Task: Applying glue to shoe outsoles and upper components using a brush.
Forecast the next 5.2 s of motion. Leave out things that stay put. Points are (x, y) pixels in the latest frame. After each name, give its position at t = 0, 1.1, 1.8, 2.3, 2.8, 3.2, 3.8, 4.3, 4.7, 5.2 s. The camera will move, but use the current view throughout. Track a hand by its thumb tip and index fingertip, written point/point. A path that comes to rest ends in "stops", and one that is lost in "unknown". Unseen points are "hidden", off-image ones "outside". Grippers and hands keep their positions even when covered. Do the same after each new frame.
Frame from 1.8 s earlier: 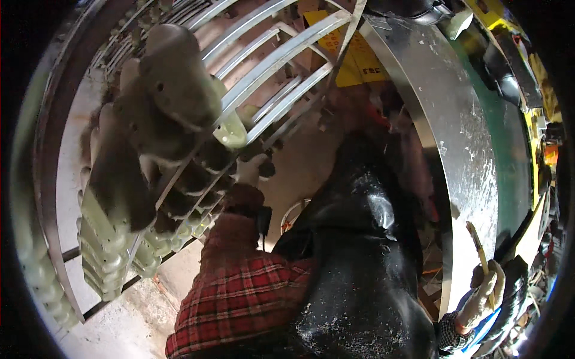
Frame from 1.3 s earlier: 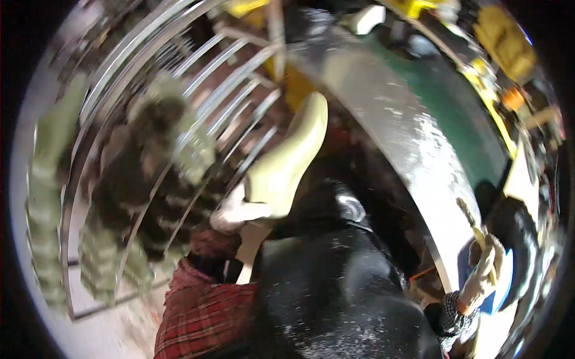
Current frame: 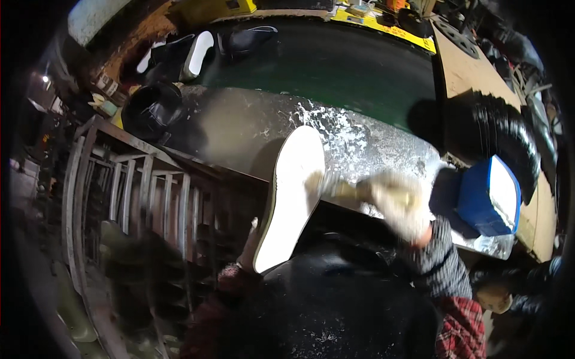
yellow-handled glue brush: (355, 191) (350, 172) (514, 237) (505, 254) (510, 246) (510, 214) (437, 154) (424, 127) (308, 171) (403, 223)
green shoe last with white sole: (289, 197) (292, 177) (254, 42) stops
black leather shoe upper: hidden hidden (449, 130) (462, 131) (457, 89) (361, 145) (316, 156) (304, 159) (349, 126) (335, 143)
left hand: (251, 213)/(290, 215) (247, 189)/(281, 196) (432, 91)/(424, 101) (462, 106)/(452, 113) (432, 100)/(432, 87) (339, 161)/(346, 122) (311, 168)/(314, 176) (316, 181)/(319, 183) (323, 172)/(331, 177) (321, 171)/(324, 172)
right hand: (368, 193)/(360, 188) (359, 184)/(351, 167) (518, 261)/(516, 246) (510, 263)/(503, 266) (519, 263)/(511, 259) (519, 236)/(509, 229) (454, 184)/(455, 163) (435, 146)/(428, 134) (357, 184)/(345, 150) (433, 215)/(434, 207)

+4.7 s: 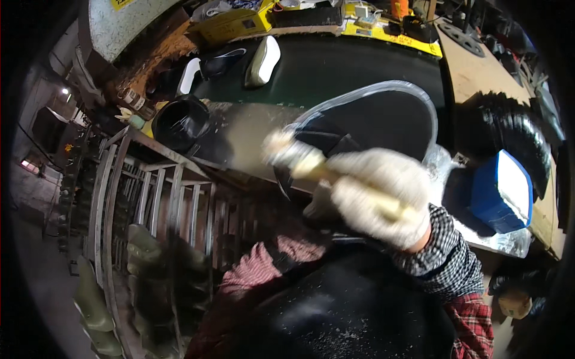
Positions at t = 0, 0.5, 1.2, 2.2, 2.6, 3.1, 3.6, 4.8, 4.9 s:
yellow-handled glue brush: (322, 171) (414, 219) (410, 228) (419, 193) (422, 192) (415, 184) (367, 178) (335, 163) (328, 157)
black leather shoe upper: (359, 135) (349, 151) (333, 160) (272, 137) (268, 103) (263, 66) stops
left hand: (339, 178)/(347, 183) (337, 177)/(340, 178) (337, 180)/(335, 171) (267, 146)/(265, 128) (287, 117)/(289, 110) (269, 137)/(277, 138) (272, 310)/(263, 306) (246, 271)/(242, 282) (261, 266)/(259, 272)
right hand: (362, 179)/(351, 153) (441, 210)/(442, 202) (416, 238)/(418, 226) (436, 190)/(431, 191) (439, 192)/(436, 193) (445, 184)/(438, 181) (388, 176)/(388, 167) (349, 176)/(352, 154) (341, 176)/(345, 154)

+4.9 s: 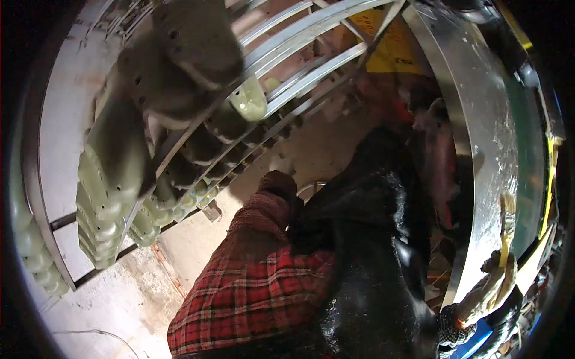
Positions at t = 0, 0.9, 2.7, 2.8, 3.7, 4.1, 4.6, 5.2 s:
yellow-handled glue brush: (507, 238) (496, 260) (492, 305) (489, 305) (453, 292) (468, 285) (465, 303) (480, 235)
green shoe last with white sole: hidden hidden (467, 232) (463, 226) (470, 225) (465, 222) (485, 247) (483, 222)
left hand: (294, 153)/(281, 152) (331, 48)/(317, 44) (416, 171)/(430, 211) (411, 166)/(431, 202) (412, 167)/(426, 201) (419, 168)/(434, 192) (421, 223)/(436, 207) (420, 168)/(435, 185)
right hand: (502, 269)/(510, 253) (449, 250)/(454, 241) (484, 318)/(493, 307) (480, 318)/(490, 306) (469, 294)/(464, 289) (481, 286)/(477, 277) (469, 305)/(471, 295) (475, 255)/(480, 247)

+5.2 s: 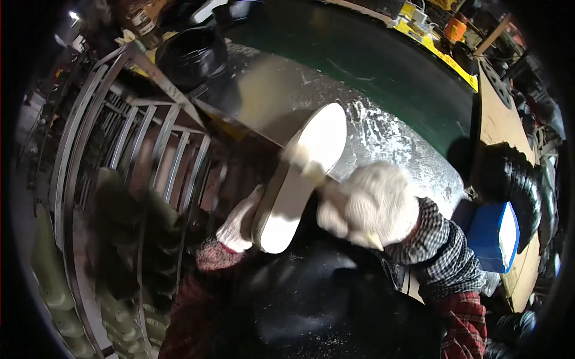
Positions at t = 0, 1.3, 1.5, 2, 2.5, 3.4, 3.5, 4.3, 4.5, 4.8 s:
yellow-handled glue brush: (325, 185) (314, 198) (353, 78) (336, 107) (276, 198) (436, 199) (436, 206) (463, 277) (465, 292) (465, 287)
green shoe last with white sole: (299, 178) (285, 127) (278, 137) (256, 152) (260, 124) (292, 7) stops
left hand: (259, 186)/(284, 184) (254, 135)/(277, 143) (238, 147)/(259, 149) (214, 171)/(241, 168) (228, 129)/(243, 135) (434, 225)/(431, 230) (434, 227)/(431, 232) (455, 288)/(452, 282) (459, 298)/(453, 292) (459, 297)/(455, 289)
right hand: (338, 202)/(343, 191) (325, 233)/(323, 213) (345, 84)/(344, 76) (322, 109)/(315, 98) (295, 235)/(283, 217) (422, 241)/(428, 237) (422, 246)/(429, 242) (495, 275)/(500, 272) (490, 260)/(493, 256) (490, 278)/(492, 277)

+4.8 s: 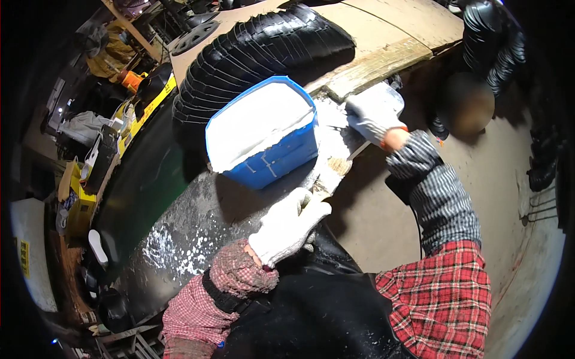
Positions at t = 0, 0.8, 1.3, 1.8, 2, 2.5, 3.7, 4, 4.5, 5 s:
yellow-handled glue brush: (322, 191) (321, 187) (316, 188) (315, 193) (312, 209) (183, 193) (293, 12) (269, 98) (253, 117) (139, 257)
black leather shoe upper: hidden hidden hidden hidden hidden hidden (167, 183) (111, 242) (159, 273) (169, 283)
stack of black shoe uppers: (261, 58) (261, 58) (261, 58) (261, 58) (261, 58) (261, 58) (205, 100) (195, 116) stops
small metal scraping tool: (341, 124) (351, 152) (348, 155) (354, 148) (343, 101) hidden hidden hidden hidden hidden
left hand: (326, 211)/(320, 208) (327, 202)/(321, 204) (323, 201)/(315, 205) (317, 214)/(308, 209) (302, 219)/(302, 208) (188, 182)/(224, 178) (153, 182)/(156, 179) (119, 259)/(114, 260) (144, 278)/(136, 264) (177, 292)/(180, 297)
right hand: (354, 114)/(355, 108) (358, 154)/(359, 151) (358, 157)/(360, 154) (363, 128)/(362, 121) (342, 107)/(341, 90) (298, 149)/(281, 114) (287, 20)/(283, 7) (277, 79)/(276, 76) (248, 115)/(258, 107) (149, 263)/(138, 252)

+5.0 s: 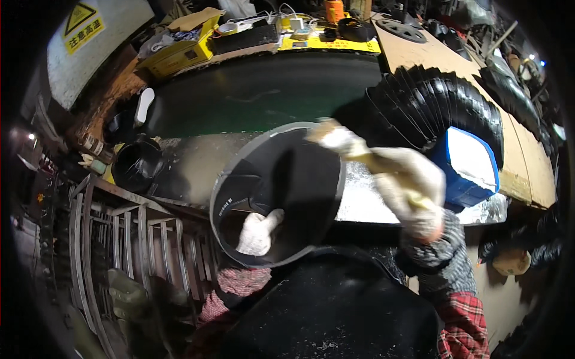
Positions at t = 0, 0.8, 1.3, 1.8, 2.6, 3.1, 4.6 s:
yellow-handled glue brush: (368, 159) (280, 259) (372, 144) (356, 192) (309, 189) (265, 177) (272, 167)
black leather shoe upper: (279, 195) (289, 160) (250, 184) (191, 112) hidden hidden hidden
left hand: (279, 209)/(278, 216) (265, 186)/(270, 197) (250, 197)/(252, 209) (204, 131)/(210, 125) (258, 334)/(259, 334) (237, 283)/(235, 286) (197, 305)/(210, 279)
right hand: (382, 176)/(378, 155) (290, 281)/(278, 261) (387, 151)/(385, 144) (376, 193)/(373, 189) (331, 198)/(325, 182) (273, 209)/(268, 195) (292, 219)/(275, 197)

